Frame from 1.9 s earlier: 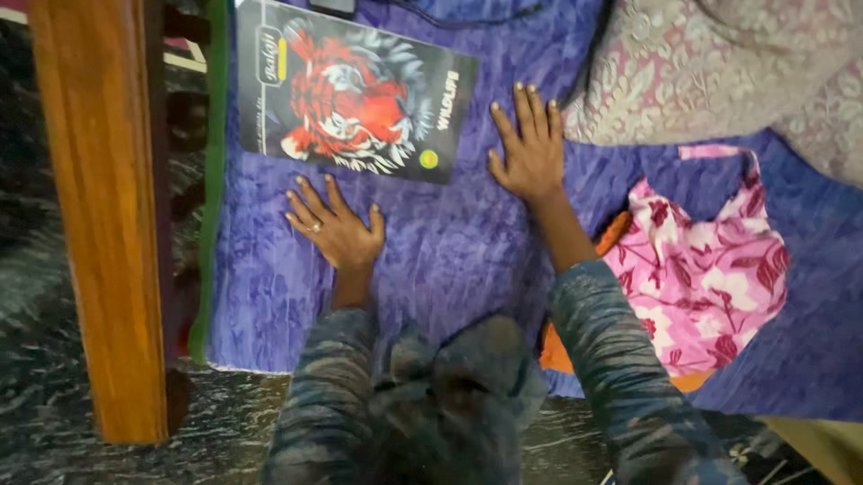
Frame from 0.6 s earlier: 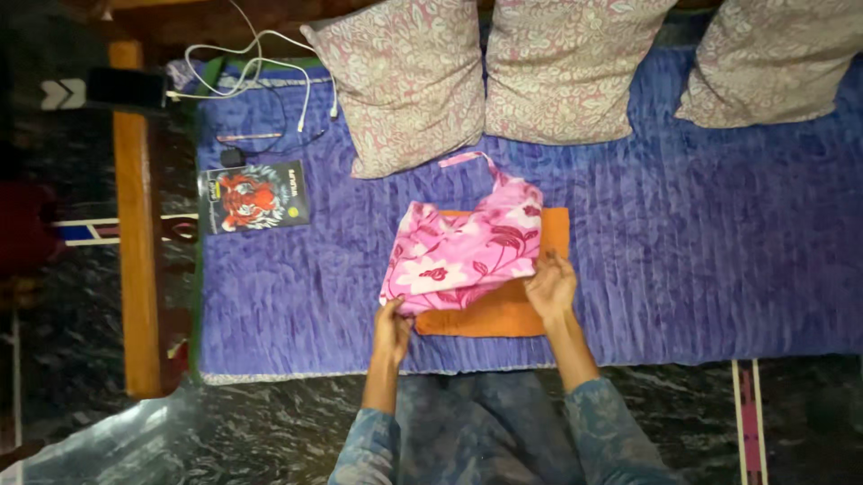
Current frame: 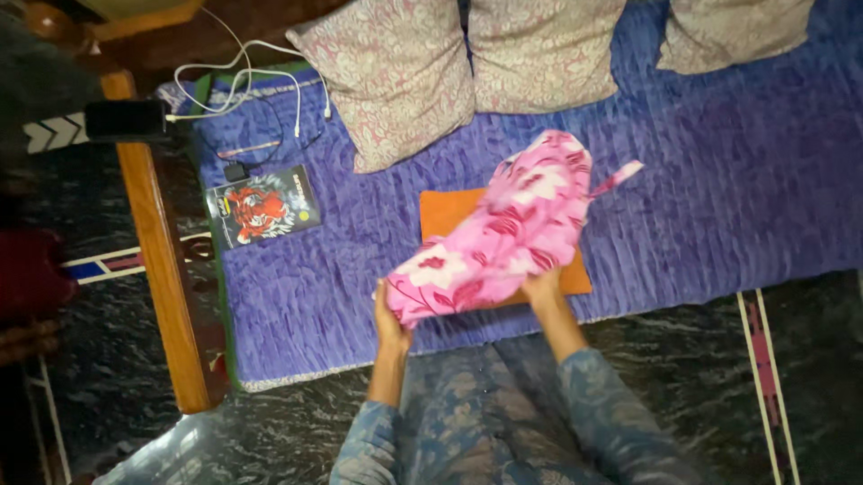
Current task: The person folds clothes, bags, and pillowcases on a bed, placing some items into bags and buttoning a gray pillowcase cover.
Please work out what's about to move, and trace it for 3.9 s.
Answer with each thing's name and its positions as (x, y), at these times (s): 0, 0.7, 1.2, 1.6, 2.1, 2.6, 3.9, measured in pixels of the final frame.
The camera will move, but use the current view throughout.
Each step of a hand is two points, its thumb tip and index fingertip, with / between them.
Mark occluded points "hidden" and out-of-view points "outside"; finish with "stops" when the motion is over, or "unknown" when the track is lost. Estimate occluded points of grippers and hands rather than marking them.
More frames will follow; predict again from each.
pink floral cloth with strap: (502, 240) (311, 253) (325, 272) (421, 206) stops
folded orange towel: (465, 222) (465, 222) (473, 253) (503, 263) (512, 257) (563, 281) (820, 298)
left hand: (386, 283)/(400, 273) (157, 413)/(153, 383) (290, 366)/(281, 372) (409, 305)/(402, 301) (456, 293)/(401, 303) (498, 314)/(479, 316) (704, 275)/(692, 272)
right hand: (531, 232)/(525, 221) (425, 210)/(433, 192) (417, 293)/(422, 275) (529, 308)/(535, 296) (550, 281)/(568, 264) (602, 303)/(595, 297) (812, 338)/(800, 361)

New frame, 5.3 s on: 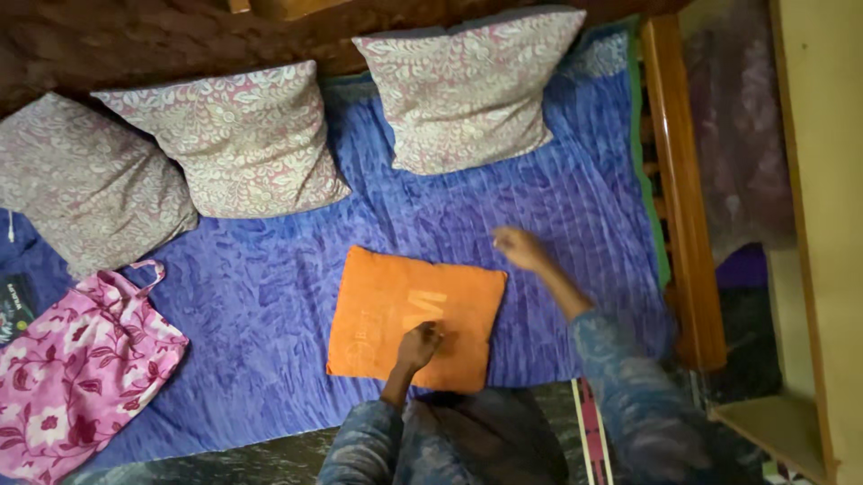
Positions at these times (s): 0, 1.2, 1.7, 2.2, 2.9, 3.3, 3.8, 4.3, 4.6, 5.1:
folded orange towel: (415, 321) (315, 375) stops
gray and floral buttoned cushion cover: (465, 92) (436, 218) (444, 322) (451, 319) (439, 321) (440, 320) (439, 321) (436, 318) (432, 314) (439, 312)
left hand: (444, 334)/(437, 322) (395, 314)/(394, 305) (418, 389)/(398, 366) (436, 366)/(438, 356) (426, 368)/(424, 363) (424, 362)/(424, 362) (420, 369)/(419, 366) (412, 376)/(411, 370) (415, 371)/(411, 371) (415, 355)/(412, 350)
right hand: (492, 242)/(490, 232) (443, 264)/(450, 256) (465, 391)/(465, 380) (444, 367)/(449, 353) (435, 363)/(438, 361) (432, 362)/(435, 360) (433, 361)/(432, 357) (428, 364)/(424, 358) (425, 353)/(426, 355) (440, 352)/(439, 352)

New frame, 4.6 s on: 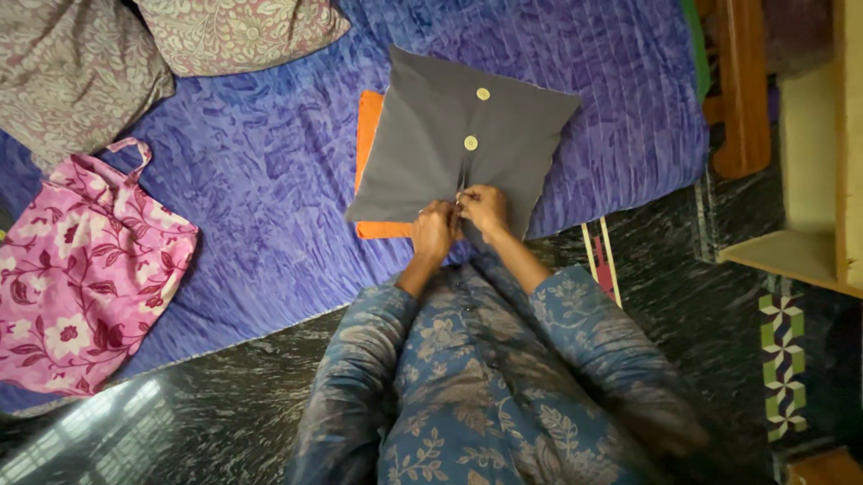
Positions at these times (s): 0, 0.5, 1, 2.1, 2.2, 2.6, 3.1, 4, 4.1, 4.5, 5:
gray and floral buttoned cushion cover: (461, 148) (466, 148) (469, 150) (462, 165) stops
left hand: (455, 209)/(450, 211) (449, 196)/(445, 193) (457, 186)/(450, 181) (472, 219)/(466, 218) (465, 215)/(462, 211) (463, 195)/(462, 195) (450, 189)/(450, 187) (468, 200)/(463, 197) (455, 188)/(451, 187) (457, 185)/(453, 184) (451, 190)/(450, 185)
right hand: (458, 195)/(459, 198) (473, 192)/(472, 194) (480, 147)/(477, 124) (475, 197)/(472, 194) (469, 196)/(466, 194) (465, 188)/(465, 178) (466, 187)/(465, 180) (465, 181)/(462, 179) (466, 182)/(464, 181) (460, 182)/(470, 179) (467, 182)/(464, 183)

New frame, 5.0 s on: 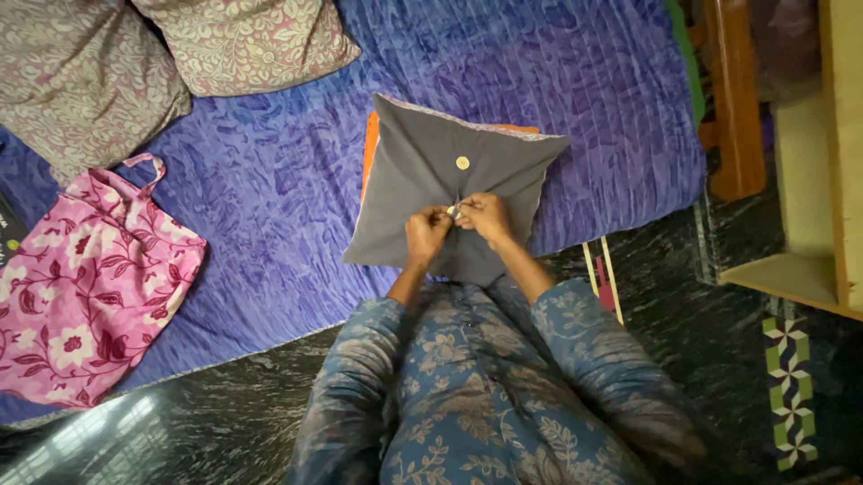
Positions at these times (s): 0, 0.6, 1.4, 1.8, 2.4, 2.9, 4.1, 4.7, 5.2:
gray and floral buttoned cushion cover: (453, 189) (451, 188) (456, 193) (452, 203) (454, 202) (453, 208) (450, 213) (456, 207) (463, 199)
left hand: (446, 214)/(445, 209) (444, 212)/(442, 212) (438, 193)/(438, 181) (449, 186)/(452, 175) (464, 179)/(446, 176) (453, 187)/(451, 197) (455, 185)/(452, 183) (445, 206)/(433, 190) (410, 231)/(364, 218)
right hand: (461, 206)/(458, 207) (456, 220)/(457, 206) (485, 172)/(481, 159) (465, 179)/(464, 172) (466, 191)/(471, 189) (468, 189)/(468, 186) (464, 185)/(460, 188) (488, 181)/(489, 178) (491, 253)/(533, 235)

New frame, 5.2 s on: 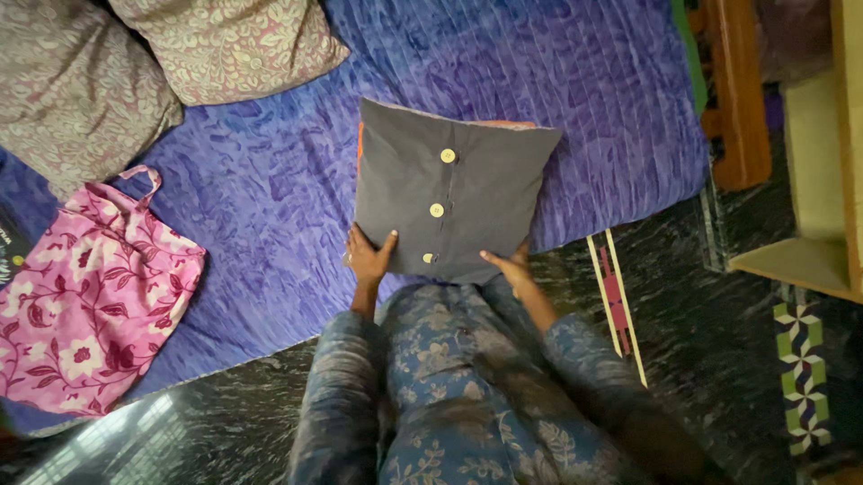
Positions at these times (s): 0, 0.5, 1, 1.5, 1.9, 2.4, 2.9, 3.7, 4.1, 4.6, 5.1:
gray and floral buttoned cushion cover: (450, 197) (432, 201) (460, 230) (451, 248) (433, 249) (416, 238) (421, 247) (386, 291) (532, 224) (504, 223) (480, 239)
pink cushion wrapped in plastic: hidden (431, 208) (455, 208) (470, 213) (417, 213) (408, 194) (431, 198) (455, 271) (441, 251) (421, 244) (410, 237)
left hand: (396, 233)/(349, 221) (349, 217)/(349, 229) (376, 268)/(411, 258) (396, 289)/(419, 263) (348, 279)/(324, 262) (447, 235)/(447, 204) (402, 196)/(389, 175) (437, 326)/(428, 299) (390, 302)/(391, 271) (448, 245)/(459, 201) (376, 242)/(385, 190)
right hand: (481, 252)/(525, 230) (500, 253)/(509, 243) (524, 223)/(530, 213) (529, 202)/(542, 192) (510, 204)/(534, 179) (503, 206)/(501, 186) (503, 236)/(505, 221) (506, 194)/(492, 191) (576, 194)/(569, 194) (561, 194)/(540, 183) (524, 215)/(521, 222)

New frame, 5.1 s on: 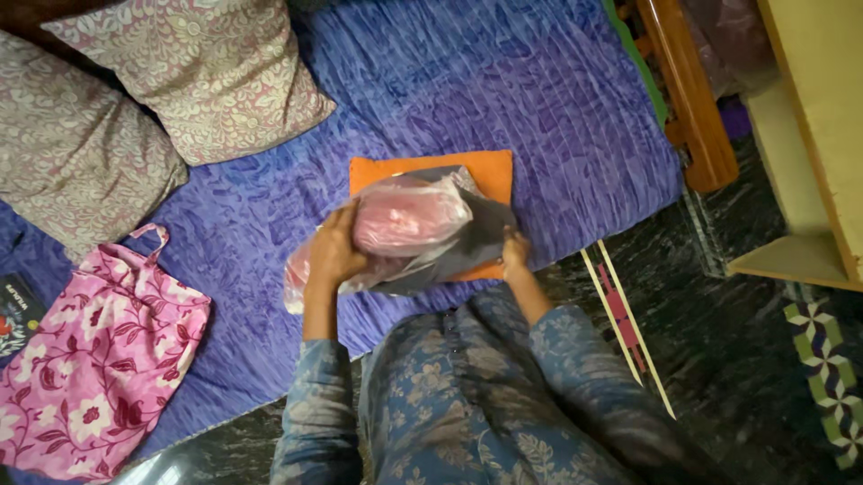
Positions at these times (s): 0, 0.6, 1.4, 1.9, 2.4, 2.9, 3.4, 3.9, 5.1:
gray and floral buttoned cushion cover: (465, 242) (492, 221) (577, 200) (599, 209) (594, 198) (661, 135) (542, 165) stops
pink cushion wrapped in plastic: (384, 232) (397, 241) (362, 257) (392, 186) (444, 204) (439, 212) (436, 213) (446, 216) (456, 196)
left hand: (355, 237)/(360, 190) (377, 246)/(366, 227) (306, 269)/(291, 250) (399, 248)/(400, 222) (441, 277)/(440, 265) (384, 268)/(359, 264) (355, 295)/(351, 300) (357, 288)/(354, 301) (362, 207)/(355, 191)
right hand: (505, 218)/(504, 227) (526, 223)/(514, 232) (673, 208)/(657, 203) (658, 209)/(647, 207) (658, 221)/(642, 218) (806, 160)/(803, 134) (534, 255)/(536, 253) (515, 276)/(516, 281) (564, 174)/(553, 164)

